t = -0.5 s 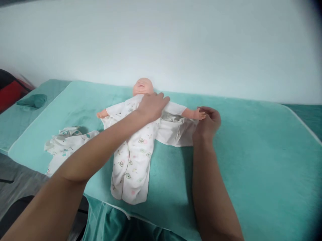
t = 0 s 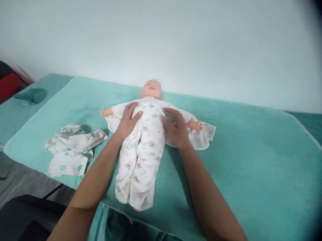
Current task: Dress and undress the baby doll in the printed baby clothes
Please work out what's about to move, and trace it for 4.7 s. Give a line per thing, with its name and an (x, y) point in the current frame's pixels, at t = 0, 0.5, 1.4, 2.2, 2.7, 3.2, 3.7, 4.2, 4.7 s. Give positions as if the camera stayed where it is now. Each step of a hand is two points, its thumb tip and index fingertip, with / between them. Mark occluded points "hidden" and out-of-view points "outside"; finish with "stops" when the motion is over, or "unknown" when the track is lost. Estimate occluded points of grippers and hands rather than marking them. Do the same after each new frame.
baby pants with green and pink print: (141, 153) (139, 160) (135, 172) (117, 229) (117, 229) (140, 163) (138, 168) (138, 171) (142, 169)
baby shirt with teal print: (70, 153) (70, 153) (70, 153) (54, 169) (182, 188) (289, 204) stops
baby pants with teal print: (86, 140) (86, 140) (86, 140) (88, 143) (160, 159) (247, 180) (239, 176) stops
left hand: (141, 111)/(140, 104) (142, 118)/(137, 124) (133, 145)/(132, 131) (78, 154)/(65, 149) outside/(178, 233) (136, 133)/(132, 119) (133, 130)/(132, 134) (132, 134)/(131, 135) (129, 136)/(126, 145)
right hand: (171, 116)/(170, 110) (156, 124)/(161, 119) (157, 148)/(162, 133) (156, 160)/(168, 138) unknown

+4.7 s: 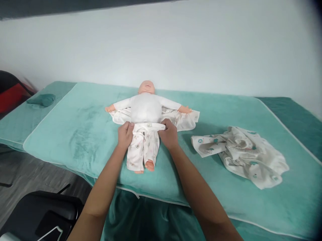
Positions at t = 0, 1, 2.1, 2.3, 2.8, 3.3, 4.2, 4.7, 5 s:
baby doll: (146, 112) (146, 112) (146, 112) (146, 112) (146, 112) (146, 112) (141, 114) (143, 108) (113, 99)
baby pants with green and pink print: (144, 145) (143, 147) (144, 153) (143, 153) (148, 183) (136, 224) (108, 151) stops
left hand: (132, 122)/(130, 130) (138, 144)/(133, 131) (143, 171)/(134, 147) (142, 166)/(135, 152) (138, 185)/(137, 169) outside/(131, 238) (138, 141)/(139, 132) (137, 114)/(131, 110) (101, 103)/(100, 100)
right hand: (159, 130)/(161, 127) (150, 143)/(157, 135) (147, 178)/(157, 141) (148, 168)/(153, 147) (162, 189)/(157, 169) outside/(168, 234) (136, 105)/(138, 100) (145, 89)/(150, 88) (117, 83)/(123, 82)

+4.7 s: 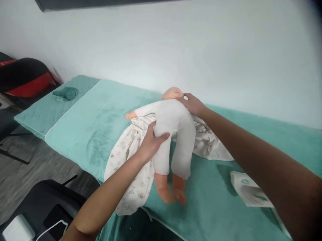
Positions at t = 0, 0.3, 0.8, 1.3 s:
baby doll: (172, 120) (138, 105) (125, 102) (125, 102)
baby pants with green and pink print: (128, 164) (128, 164) (128, 164) (142, 196)
baby shirt with green and pink print: (204, 141) (204, 141) (204, 141) (206, 162)
left hand: (170, 132)/(159, 121) (128, 110)/(126, 104) (119, 132)/(124, 124) (162, 158)/(179, 153)
right hand: (177, 97)/(181, 96) (145, 86)/(150, 85) (170, 108)/(175, 113) (173, 168)/(169, 162)

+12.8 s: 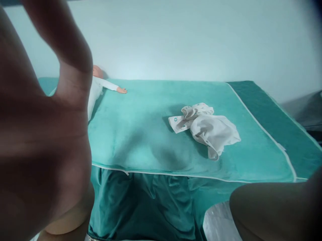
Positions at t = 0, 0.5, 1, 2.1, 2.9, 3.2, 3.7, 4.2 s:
baby shirt with teal print: (214, 133) (214, 133) hidden (142, 126) (119, 137) (122, 144) (137, 150) (146, 139)
baby pants with teal print: (189, 116) (189, 116) (189, 116) (201, 119) (220, 130) stops

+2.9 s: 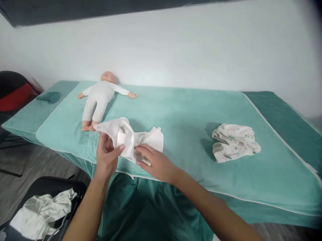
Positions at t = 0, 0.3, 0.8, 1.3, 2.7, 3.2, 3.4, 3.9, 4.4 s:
baby shirt with teal print: (130, 139) (137, 146) (147, 152) (157, 143) (154, 125) stops
left hand: (126, 144)/(116, 127) (144, 131)/(145, 117) (167, 163)/(165, 141) (129, 141)/(134, 133) (142, 117)/(144, 115) (143, 111)/(140, 107) (144, 111)/(140, 107) (142, 113)/(144, 113) (131, 115)/(134, 110)
right hand: (137, 163)/(133, 151) (143, 168)/(135, 167) (167, 148)/(162, 148) (191, 138)/(180, 127) (160, 115)/(159, 112) (161, 111)/(163, 104) (160, 110)/(163, 105) (155, 113)/(150, 111) (146, 113)/(146, 108)

